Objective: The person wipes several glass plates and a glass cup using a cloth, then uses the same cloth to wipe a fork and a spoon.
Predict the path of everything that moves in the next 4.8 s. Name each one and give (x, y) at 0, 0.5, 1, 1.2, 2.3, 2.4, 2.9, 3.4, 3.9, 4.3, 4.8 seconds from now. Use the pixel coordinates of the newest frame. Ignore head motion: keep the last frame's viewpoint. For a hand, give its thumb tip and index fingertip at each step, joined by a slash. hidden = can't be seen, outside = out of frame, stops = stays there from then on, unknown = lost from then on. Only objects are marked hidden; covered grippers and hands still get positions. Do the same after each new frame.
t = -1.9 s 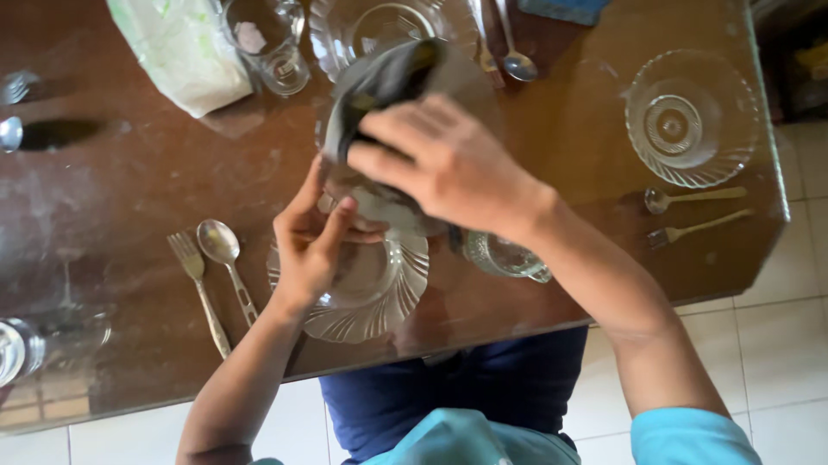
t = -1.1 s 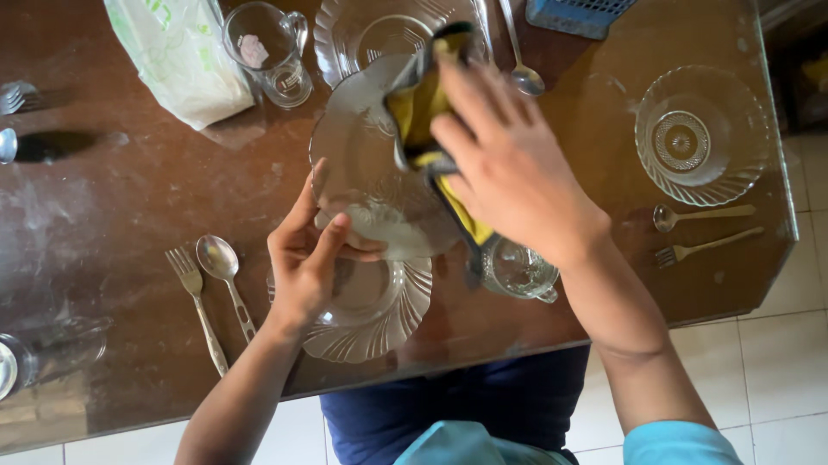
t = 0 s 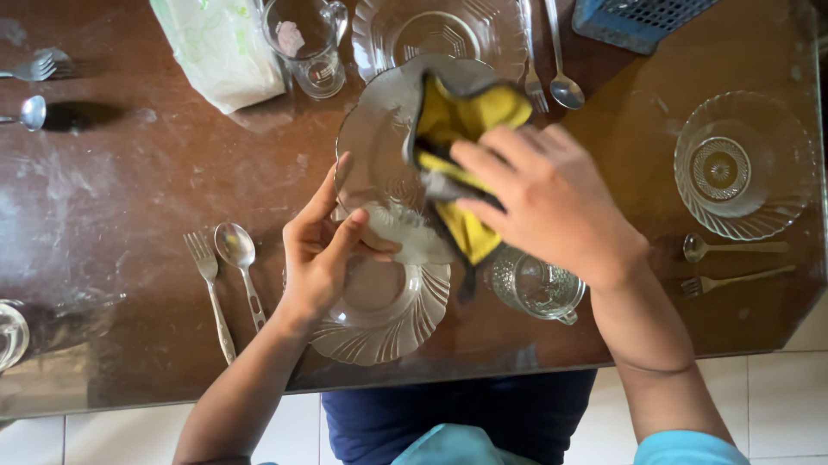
yellow and grey cloth: (459, 149) (401, 181) (420, 189) (463, 161) (329, 296) (327, 303) (343, 301) (308, 339) (289, 365) (299, 326) (291, 309)
bluish scalloped glass plate: (427, 158) (436, 164) (437, 174) (427, 171) (362, 293) (365, 297) (343, 283) (326, 295) (309, 294) (338, 291) (287, 318)
left hand: (359, 216)/(344, 160) (356, 218)/(346, 164) (363, 221)/(352, 165) (354, 213)/(343, 157) (294, 357)/(264, 300) (302, 364)/(269, 305) (280, 365)/(242, 308) (277, 386)/(237, 331) (263, 394)/(218, 335) (292, 385)/(250, 325) (262, 413)/(211, 360)
right hand: (464, 206)/(457, 154) (461, 229)/(422, 186) (468, 223)/(418, 201) (476, 205)/(455, 150) (397, 310)/(349, 291) (389, 320)/(335, 293) (364, 313)/(324, 272) (348, 361)/(292, 341) (337, 361)/(283, 353) (353, 317)/(292, 323) (331, 319)/(271, 297)

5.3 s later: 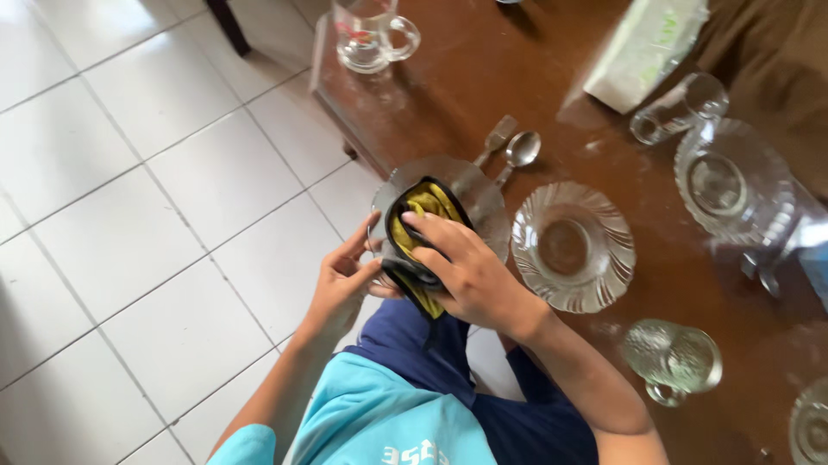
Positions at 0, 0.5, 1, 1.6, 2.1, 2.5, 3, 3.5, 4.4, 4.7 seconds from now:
yellow and grey cloth: (422, 232) (430, 208) (531, 187) (543, 207) (538, 169) (530, 135) (526, 130) (520, 121) (507, 111) (519, 82)
bluish scalloped glass plate: (437, 222) (448, 217) (436, 188) (455, 132) (485, 82) (471, 69) (464, 67) (458, 60) (450, 41) (453, 35)
left hand: (381, 262)/(377, 215) (394, 258)/(390, 211) (385, 222)/(377, 181) (403, 168)/(388, 128) (434, 115)/(424, 84) (436, 102)/(418, 74) (438, 104)/(414, 78) (433, 107)/(405, 78) (439, 111)/(405, 76) (433, 120)/(426, 95)
right hand: (422, 288)/(411, 254) (438, 255)/(410, 231) (533, 218)/(515, 194) (534, 170)/(552, 172) (538, 116)/(549, 118) (529, 94)/(533, 96) (519, 84)/(525, 84) (511, 74)/(518, 72) (501, 53)/(515, 51) (504, 62)/(552, 20)

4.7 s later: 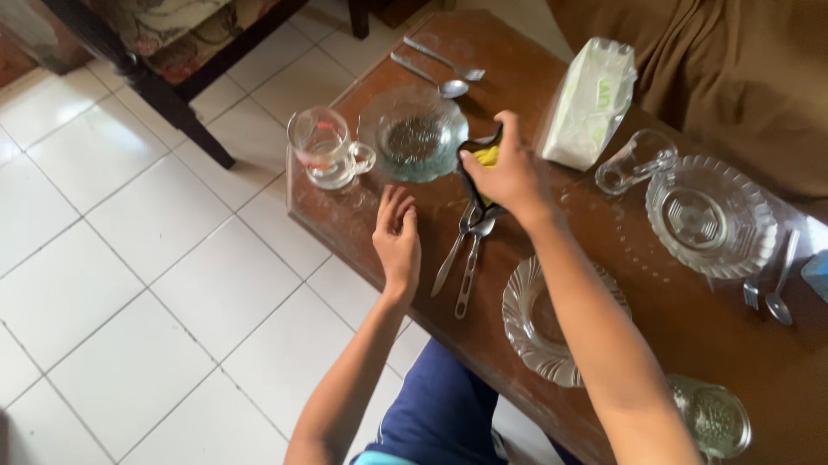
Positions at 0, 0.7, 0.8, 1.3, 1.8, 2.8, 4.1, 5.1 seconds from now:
yellow and grey cloth: (481, 168) (471, 229) (462, 249) (477, 266) (500, 277) (513, 279) (536, 237) (504, 242)
glass mug with red print: (325, 147) (323, 136) (331, 143) (356, 220) (454, 273) (459, 302) (497, 286) (479, 284)
left hand: (411, 209)/(401, 187) (350, 158)/(294, 114) (356, 154)/(300, 114) (388, 236)/(333, 184) (469, 285)/(439, 229) (426, 282)/(439, 238) (470, 277)/(474, 225) (480, 268)/(456, 227)
right hand: (464, 153)/(499, 112) (466, 227)/(475, 162) (459, 250)/(473, 188) (484, 273)/(504, 235) (512, 282)/(505, 244) (494, 276)/(513, 249) (528, 241)/(538, 215) (517, 274)/(504, 245)

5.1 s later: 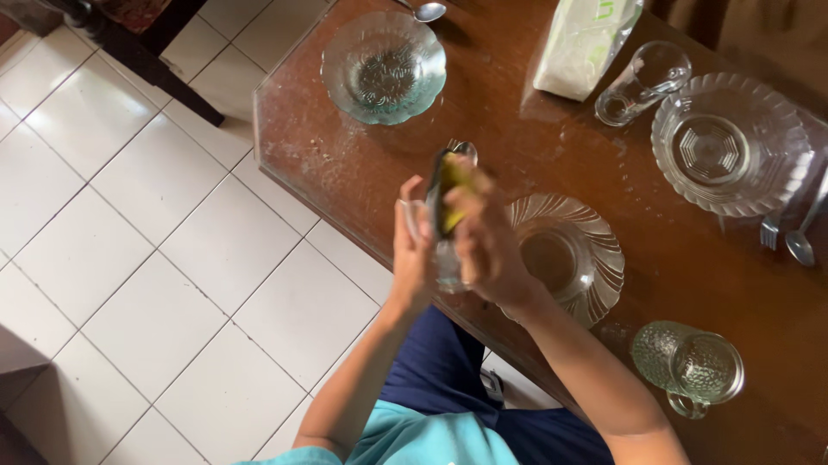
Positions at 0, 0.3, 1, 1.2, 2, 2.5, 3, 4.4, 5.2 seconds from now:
yellow and grey cloth: (450, 191) (464, 192) (492, 207) (462, 226) (534, 192) (504, 195) (468, 213) (440, 248) (384, 273)
glass mug with red print: (433, 239) (423, 211) (451, 222) (431, 199) (486, 211) (464, 209) (433, 214) (411, 259) (367, 285)
left hand: (433, 221)/(415, 178) (424, 214)/(395, 164) (464, 244)/(427, 176) (440, 213)/(398, 155) (506, 247)/(467, 160) (489, 254)/(447, 146) (455, 247)/(437, 166) (395, 230)/(406, 236) (349, 252)/(364, 261)
right hand: (464, 226)/(452, 194) (461, 234)/(484, 189) (520, 209)/(515, 168) (468, 231)/(472, 192) (534, 229)/(556, 175) (507, 203)/(512, 155) (451, 225)/(474, 188) (414, 259)/(418, 201) (388, 312)/(376, 299)

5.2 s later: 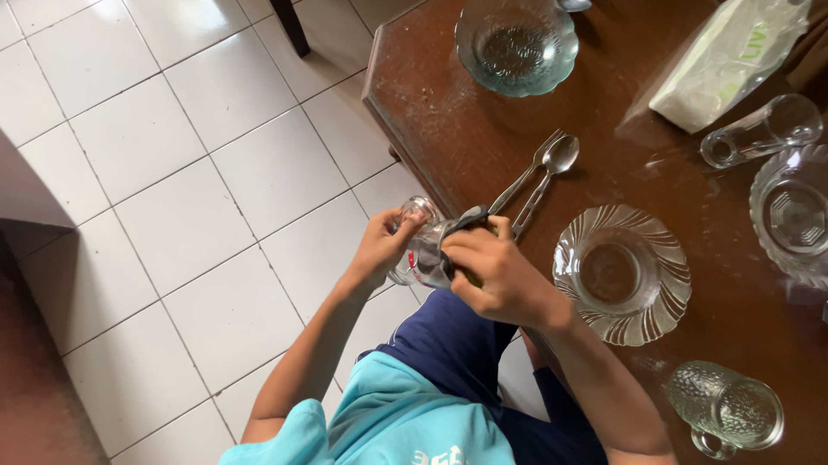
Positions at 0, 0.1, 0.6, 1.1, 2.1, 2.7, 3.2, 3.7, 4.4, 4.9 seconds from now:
yellow and grey cloth: (463, 239) (462, 251) (470, 236) (458, 250) (463, 255) (472, 262) (491, 250) (522, 230) (555, 208) (519, 204)
glass mug with red print: (424, 252) (424, 254) (426, 239) (460, 246) (468, 251) (487, 257) (510, 246) (512, 224) (478, 192) (484, 209)
left hand: (418, 215)/(427, 228) (418, 212)/(428, 223) (410, 203)/(421, 209) (444, 213)/(455, 208) (456, 206)/(462, 211) (473, 212)/(477, 214) (494, 195)/(487, 209) (488, 210)/(460, 223) (438, 175)/(458, 181) (445, 209)/(455, 220)
right hand: (456, 278)/(448, 262) (451, 272)/(448, 249) (461, 255)/(483, 217) (452, 303)/(442, 266) (471, 279)/(449, 260) (491, 283)/(454, 249) (503, 281)/(469, 246) (549, 243)/(531, 214) (537, 246)/(566, 213) (494, 236)/(525, 189)

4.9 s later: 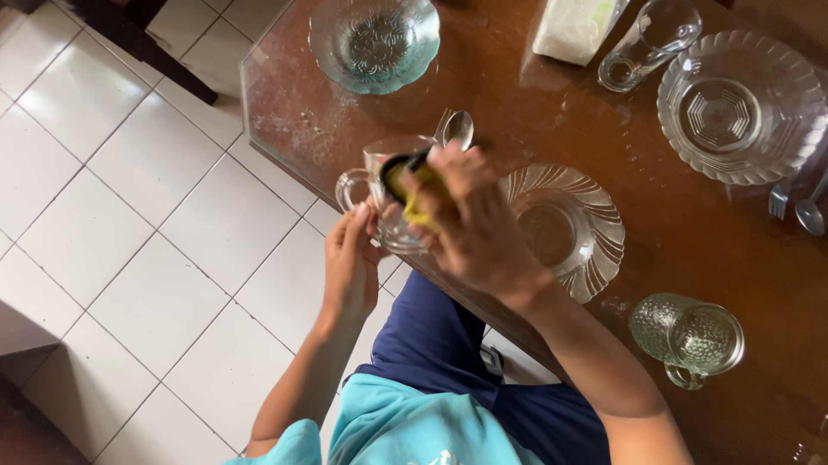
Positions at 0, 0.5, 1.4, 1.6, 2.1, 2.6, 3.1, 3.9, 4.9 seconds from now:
yellow and grey cloth: (411, 185) (437, 176) (408, 199) (404, 198) (434, 180) (407, 199) (399, 202) (416, 196) (388, 224)
glass mug with red print: (399, 194) (404, 195) (405, 205) (399, 201) (413, 212) (398, 186) (386, 186) (387, 208) (397, 193)
left hand: (359, 207)/(375, 214) (367, 215)/(383, 209) (379, 220)/(391, 215) (367, 224)/(380, 222) (375, 230)/(389, 223) (370, 227)/(379, 221) (361, 218)/(375, 201) (358, 233)/(378, 222) (339, 197)/(361, 211)
right hand: (402, 223)/(406, 170) (426, 208)/(440, 162) (410, 235)/(425, 182) (413, 223)/(403, 192) (439, 204)/(450, 151) (406, 225)/(399, 179) (410, 229)/(422, 171) (415, 229)/(399, 183) (393, 256)/(397, 213)

